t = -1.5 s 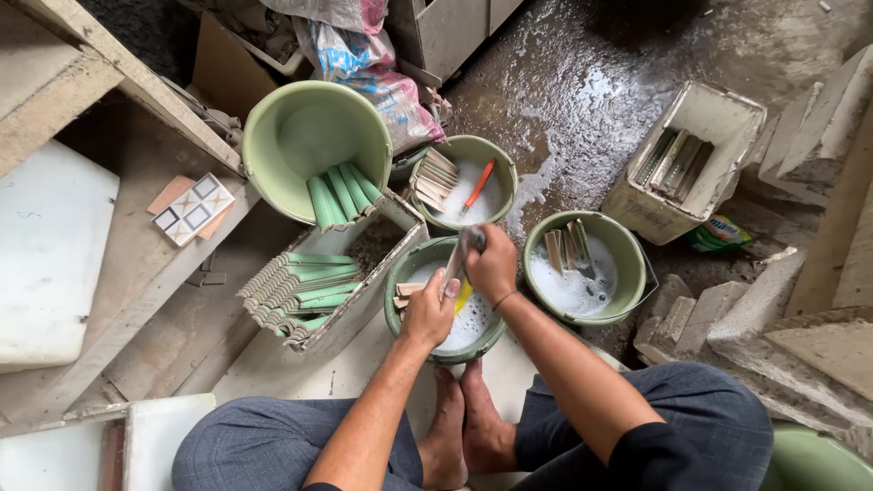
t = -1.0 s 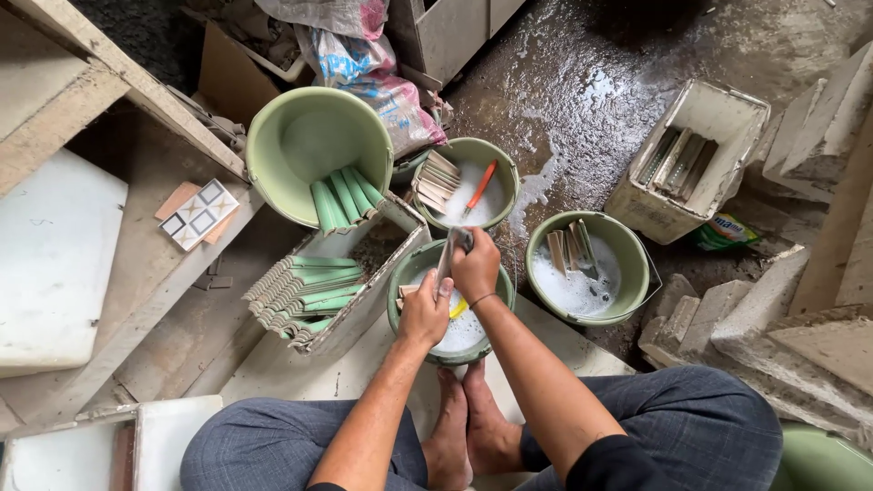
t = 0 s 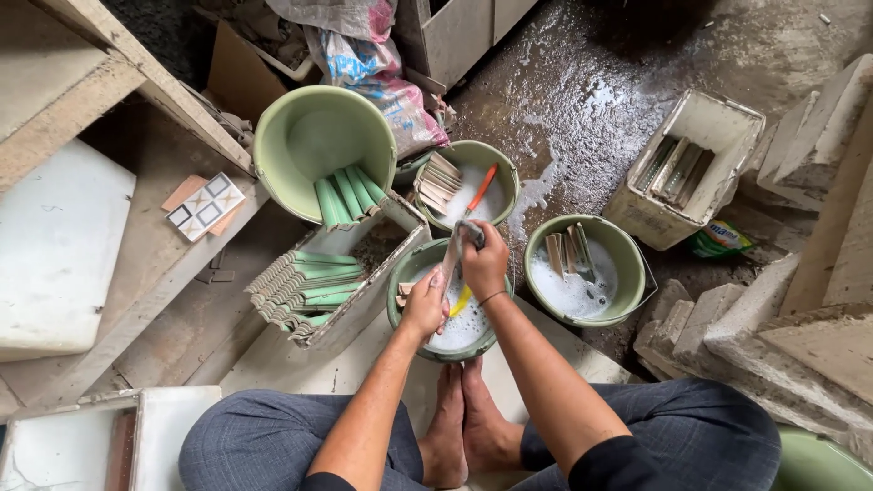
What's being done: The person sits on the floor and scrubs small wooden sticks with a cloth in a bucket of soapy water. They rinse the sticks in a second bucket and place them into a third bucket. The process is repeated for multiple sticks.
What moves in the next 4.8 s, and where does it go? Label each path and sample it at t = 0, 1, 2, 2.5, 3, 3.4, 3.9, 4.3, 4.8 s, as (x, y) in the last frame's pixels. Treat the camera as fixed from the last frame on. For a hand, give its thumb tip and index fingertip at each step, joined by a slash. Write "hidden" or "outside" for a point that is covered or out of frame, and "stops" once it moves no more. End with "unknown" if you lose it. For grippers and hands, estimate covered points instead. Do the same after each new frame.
green and tan trim stick: (449, 269) (446, 265) (431, 261) (424, 256) (424, 252) (439, 266) (449, 276) (447, 282) (446, 285)
grey scrubbing cloth: (472, 235) (470, 230) (440, 296) (434, 311) (434, 302) (448, 258) (484, 226) (479, 242) (478, 233)
left hand: (438, 276)/(445, 268) (440, 270)/(453, 266) (427, 259)/(435, 250) (420, 251)/(431, 241) (418, 249)/(430, 238) (439, 258)/(449, 249) (445, 255)/(457, 275) (448, 264)/(452, 251) (441, 262)/(455, 260)
right hand: (463, 234)/(463, 225) (459, 229)/(460, 221) (432, 293)/(435, 287) (426, 311)/(425, 304) (422, 301)/(422, 292) (444, 254)/(442, 244) (481, 202)/(480, 204) (470, 225)/(475, 226) (463, 228)/(470, 223)

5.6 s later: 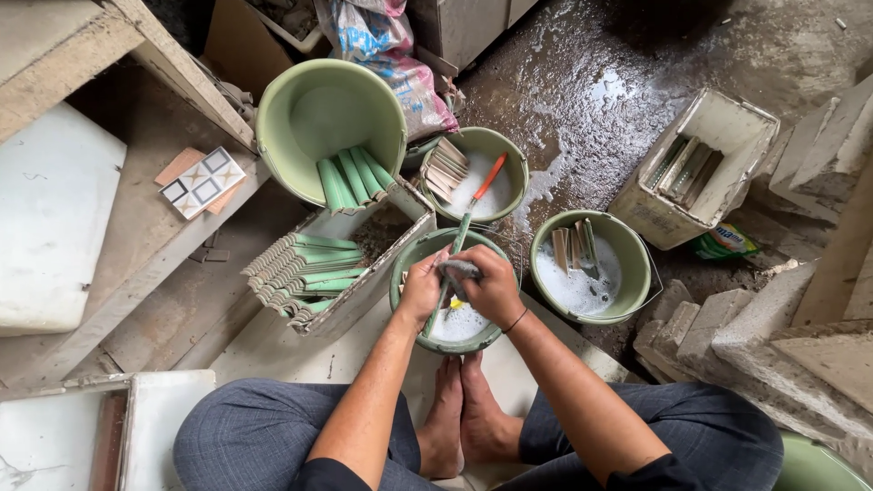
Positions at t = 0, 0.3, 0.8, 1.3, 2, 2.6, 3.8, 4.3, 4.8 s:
green and tan trim stick: (447, 273) (449, 267) (447, 269) (437, 257) (429, 244) (451, 270) (459, 267) stops
grey scrubbing cloth: (458, 273) (466, 254) (458, 264) (436, 312) (443, 308) (476, 218) (483, 255) (482, 245) (495, 242)
left hand: (446, 251)/(460, 253) (444, 250)/(457, 259) (445, 245)/(459, 251) (429, 241)/(447, 236) (419, 232)/(432, 252) (452, 246)/(456, 266) (466, 258)/(467, 252) stops
right hand: (454, 266)/(452, 257) (460, 251)/(460, 245) (449, 261)/(452, 255) (424, 311)/(425, 304) (430, 308)/(432, 301) (466, 212)/(471, 202) (472, 229)/(475, 248) (467, 244)/(470, 233) (482, 243)/(481, 235)

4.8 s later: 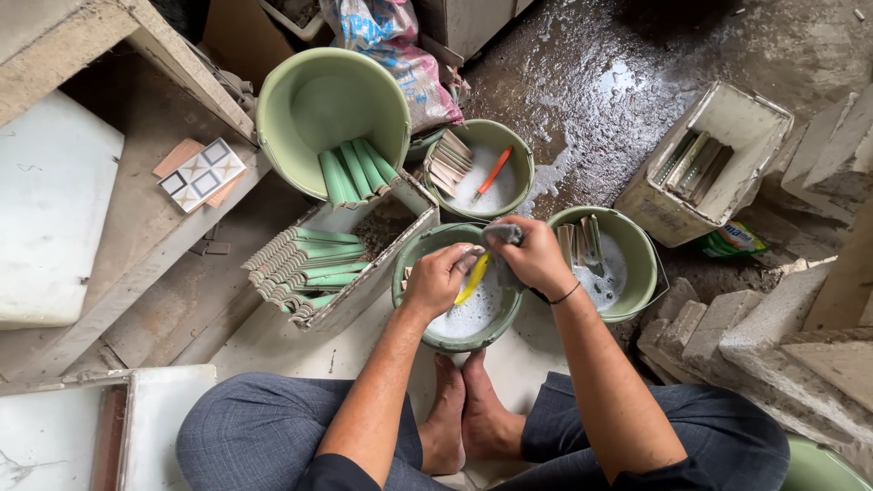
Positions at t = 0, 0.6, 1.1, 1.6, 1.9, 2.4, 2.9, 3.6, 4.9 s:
green and tan trim stick: (464, 265) (454, 254) (451, 258) (441, 240) (435, 256) (448, 257) (455, 260) (452, 261) (481, 232)
grey scrubbing cloth: (501, 240) (502, 245) (483, 275) (493, 255) (497, 260) (491, 265) (498, 251) (490, 255) (461, 280)
left hand: (474, 253)/(477, 250) (461, 242)/(471, 238) (456, 238)/(466, 227) (425, 238)/(427, 223) (472, 254)/(473, 248) (461, 242)/(458, 261) (464, 246)/(462, 266) (459, 245)/(457, 266) (409, 227)/(419, 215)
right hand: (488, 241)/(487, 232) (484, 243)/(486, 233) (466, 257)/(468, 245) (477, 249)/(479, 238) (478, 249)/(487, 245) (470, 249)/(467, 241) (472, 249)/(475, 235) (472, 242)/(474, 237) (499, 253)/(496, 231)

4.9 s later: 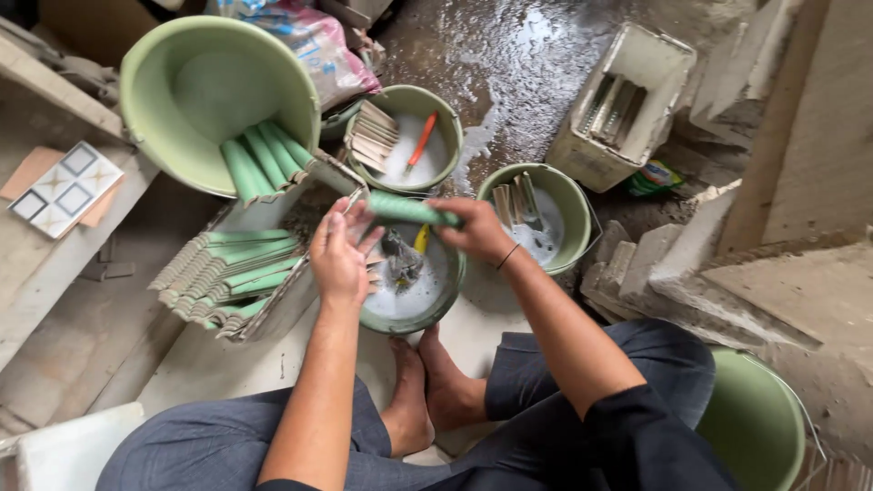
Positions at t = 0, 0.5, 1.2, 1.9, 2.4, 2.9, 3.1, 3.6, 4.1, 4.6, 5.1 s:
green and tan trim stick: (411, 210) (523, 212) (513, 213) stops
grey scrubbing cloth: (401, 258) (401, 258) (401, 258) (401, 258) (401, 258) (401, 258) (395, 253) (410, 247) (410, 238) (420, 229) (408, 251)
tan trim stick: hidden hidden hidden hidden hidden (373, 264) (370, 272) (395, 250) (394, 253) (398, 230) (399, 233)
left hand: (335, 216)/(344, 200) (381, 228)/(386, 218) (387, 228)/(392, 219) (386, 233)/(390, 223) (370, 254)/(371, 246) (365, 268)/(364, 271) (362, 266)/(362, 268) (390, 252)/(395, 242) (381, 226)/(378, 218) (392, 243)/(392, 231) (389, 250)/(396, 234)
right hand: (436, 228)/(430, 205) (515, 243)/(517, 228) (533, 182)/(524, 183) (546, 194)/(540, 194) (528, 208)/(526, 207) (402, 242)/(402, 228) (399, 258)/(397, 230) (416, 248)/(413, 230) (405, 242)/(410, 218) (420, 227)/(423, 207) (407, 261)/(408, 235)

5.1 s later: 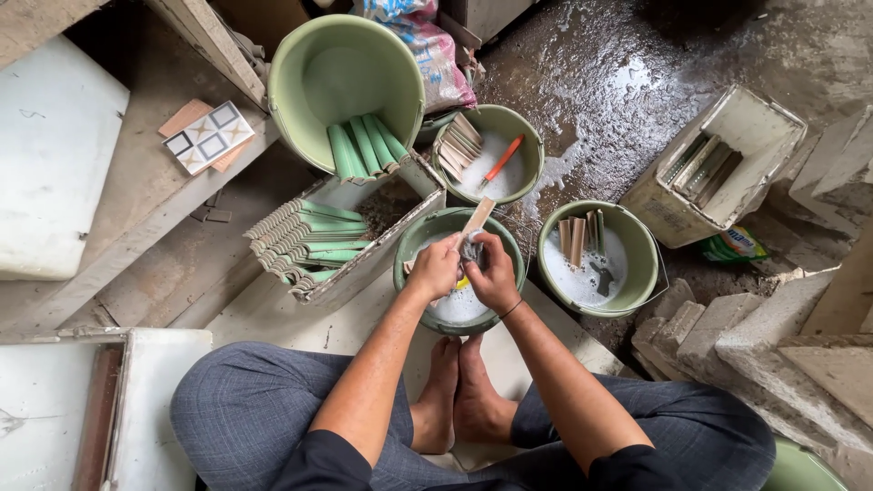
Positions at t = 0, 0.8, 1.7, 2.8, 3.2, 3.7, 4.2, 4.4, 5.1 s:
tan trim stick: (464, 236) (455, 246) (446, 252) (452, 252) (450, 253) (456, 254) (453, 253) (452, 244) (452, 242)
left hand: (451, 249)/(460, 236) (441, 258)/(450, 246) (431, 265)/(441, 254) (432, 263)/(437, 262) (440, 264)/(438, 269) (437, 267)/(439, 271) (442, 262)/(445, 265) (437, 256)/(440, 260) (446, 242)/(446, 258)
right hand: (467, 262)/(474, 238) (474, 244)/(468, 242) (464, 249)/(459, 245) (451, 254)/(446, 253) (465, 242)/(461, 238) (468, 248)/(465, 241) (474, 241)/(474, 239) (455, 258)/(451, 255) (455, 261)/(451, 258)

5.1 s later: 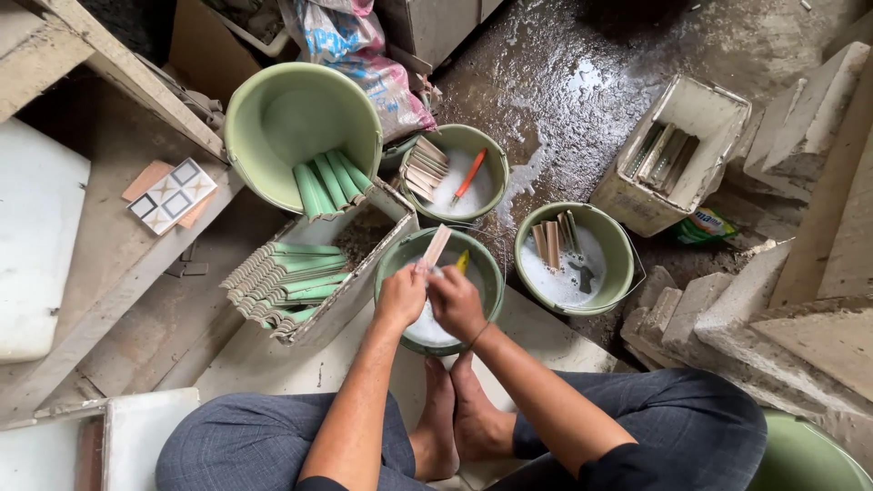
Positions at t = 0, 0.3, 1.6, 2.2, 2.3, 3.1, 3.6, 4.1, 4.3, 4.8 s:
grey scrubbing cloth: (435, 276) (438, 269) (428, 273) (450, 273) (458, 261) (427, 273) (460, 238) (435, 261) (462, 242) (457, 239)
left hand: (420, 264)/(424, 279) (416, 253)/(423, 280) (405, 249)/(420, 257) (404, 248)/(399, 232) (404, 244)/(403, 244) (413, 287)/(415, 288) (418, 289)/(418, 290) (422, 281)/(427, 290) (420, 283)/(430, 286) (420, 280)/(428, 283)
right hand: (433, 281)/(429, 278) (433, 275)/(429, 272) (430, 277)/(424, 275) (441, 281)/(440, 269) (452, 271)/(450, 258) (431, 277)/(423, 269) (461, 247)/(454, 233) (437, 272)/(426, 261) (460, 253)/(455, 236) (456, 245)/(452, 235)

